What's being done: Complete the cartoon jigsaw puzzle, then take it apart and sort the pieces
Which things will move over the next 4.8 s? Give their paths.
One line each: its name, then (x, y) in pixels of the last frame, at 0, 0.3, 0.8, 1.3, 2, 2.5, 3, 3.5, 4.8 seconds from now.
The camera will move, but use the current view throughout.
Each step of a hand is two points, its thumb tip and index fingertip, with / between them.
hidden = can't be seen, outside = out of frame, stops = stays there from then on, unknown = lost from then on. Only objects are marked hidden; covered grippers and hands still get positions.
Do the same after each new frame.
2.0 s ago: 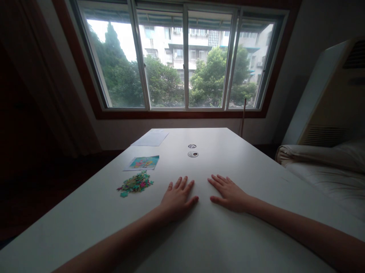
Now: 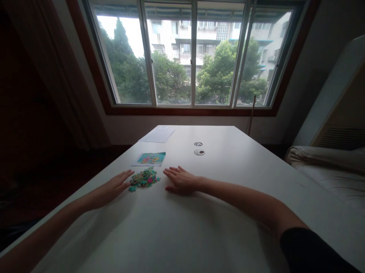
cartoon picture card: (150, 159) (150, 159) (150, 159) (150, 159) (150, 159) (145, 158) (168, 161) (173, 162) (174, 160)
pile of jigsaw pieces: (144, 179) (146, 180) (152, 179) (180, 183) (196, 192) (192, 200) stops
left hand: (133, 181)/(135, 171) (135, 182)/(134, 173) (148, 184)/(150, 173) (177, 190)/(177, 177) (195, 199)/(193, 181) (162, 166)/(159, 160) (175, 176)/(175, 169) (179, 179)/(180, 170) (178, 179)/(180, 169)
right hand: (166, 190)/(163, 171) (149, 184)/(152, 166) (151, 186)/(153, 171) (179, 191)/(178, 174) (199, 197)/(194, 184) unknown

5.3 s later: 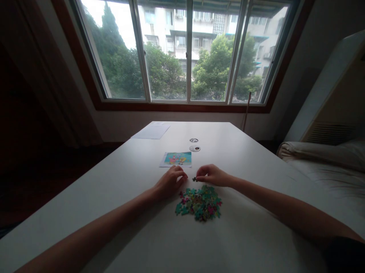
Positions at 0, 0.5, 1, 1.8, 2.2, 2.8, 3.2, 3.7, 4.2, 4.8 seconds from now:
small green jigsaw piece: (194, 179) (201, 171) (200, 174) (212, 155) (203, 159) (196, 152) stops
left hand: (186, 177)/(188, 178) (200, 173)/(199, 176) (199, 176)/(198, 179) (197, 180)/(199, 182) (193, 174)/(193, 177) (182, 182)/(183, 184) (181, 187)/(181, 188) (184, 200)/(184, 197) (188, 212)/(194, 201) (191, 210)/(192, 207)
right hand: (197, 181)/(197, 180) (202, 173)/(203, 172) (202, 181)/(201, 172) (214, 161)/(213, 154) (205, 162)/(204, 159) (197, 154)/(197, 152) (196, 153)/(194, 152) (197, 153)/(195, 152) (208, 175)/(204, 176) (208, 184)/(204, 184)

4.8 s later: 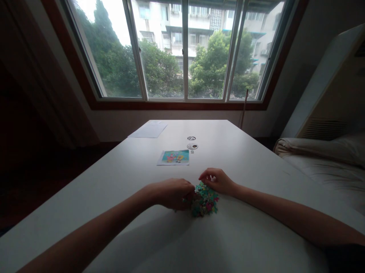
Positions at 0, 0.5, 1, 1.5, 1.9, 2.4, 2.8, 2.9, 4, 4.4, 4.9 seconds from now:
small green jigsaw piece: hidden hidden hidden (194, 176) (197, 172) (197, 175) (198, 174) (199, 173) (202, 156) (196, 153) (193, 151)
left hand: (187, 206)/(188, 204) (185, 210)/(188, 206) (186, 206)/(193, 199) (196, 180)/(194, 177) (199, 176)/(195, 177) (200, 178)/(196, 180) (200, 178)/(198, 179) (199, 177)/(197, 178) (185, 183)/(188, 186) (181, 179)/(183, 179) (175, 171)/(174, 164)
right hand: (204, 181)/(200, 181) (203, 180)/(199, 180) (203, 181)/(199, 180) (203, 178)/(200, 178) (202, 177)/(202, 174) (202, 177)/(202, 176) (203, 177)/(203, 176) (204, 175)/(203, 174) (207, 156)/(206, 156) (199, 152)/(199, 152) (196, 152)/(196, 151)

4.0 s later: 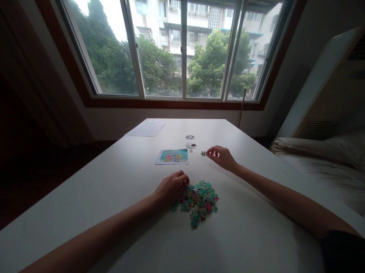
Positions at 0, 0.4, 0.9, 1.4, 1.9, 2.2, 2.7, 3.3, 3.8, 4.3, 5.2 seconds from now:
small green jigsaw piece: (204, 154) (197, 151) (193, 149) (191, 149) (195, 149) stops
left hand: (186, 182)/(189, 185) (181, 178)/(183, 178) (175, 170)/(173, 163) (174, 169)/(173, 161) (175, 169)/(173, 161) (177, 171)/(179, 165) (191, 212)/(197, 207) (194, 215)/(202, 208) (192, 211)/(197, 205) (193, 212)/(196, 206) (198, 198)/(194, 190)
right hand: (208, 154)/(207, 154) (199, 150)/(199, 150) (196, 150)/(196, 149) (191, 149)/(190, 148) (195, 148)/(195, 148) (195, 148)/(195, 148) (201, 164)/(199, 164) (210, 203)/(207, 204) (208, 216)/(205, 213) (205, 206)/(204, 205) (206, 194)/(205, 192)

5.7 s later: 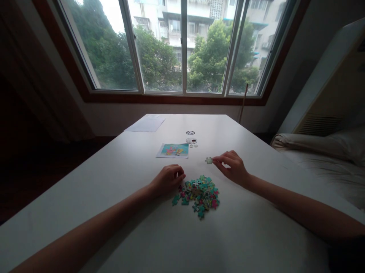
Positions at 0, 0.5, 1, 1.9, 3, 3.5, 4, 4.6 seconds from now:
small green jigsaw piece: (209, 160) (208, 160) (205, 143) (200, 145) stops
left hand: (183, 175)/(182, 178) (183, 174)/(182, 177) (183, 173)/(182, 176) (183, 173)/(181, 177) (183, 173)/(182, 176) (183, 173)/(182, 176) (188, 195)/(183, 191) (194, 187)/(193, 188)
right hand: (215, 163)/(213, 162) (214, 162)/(212, 162) (208, 144)/(208, 145) (201, 145)/(200, 145) (201, 142)/(201, 143) (202, 143)/(202, 144) (204, 155)/(203, 157) (206, 169)/(205, 169)

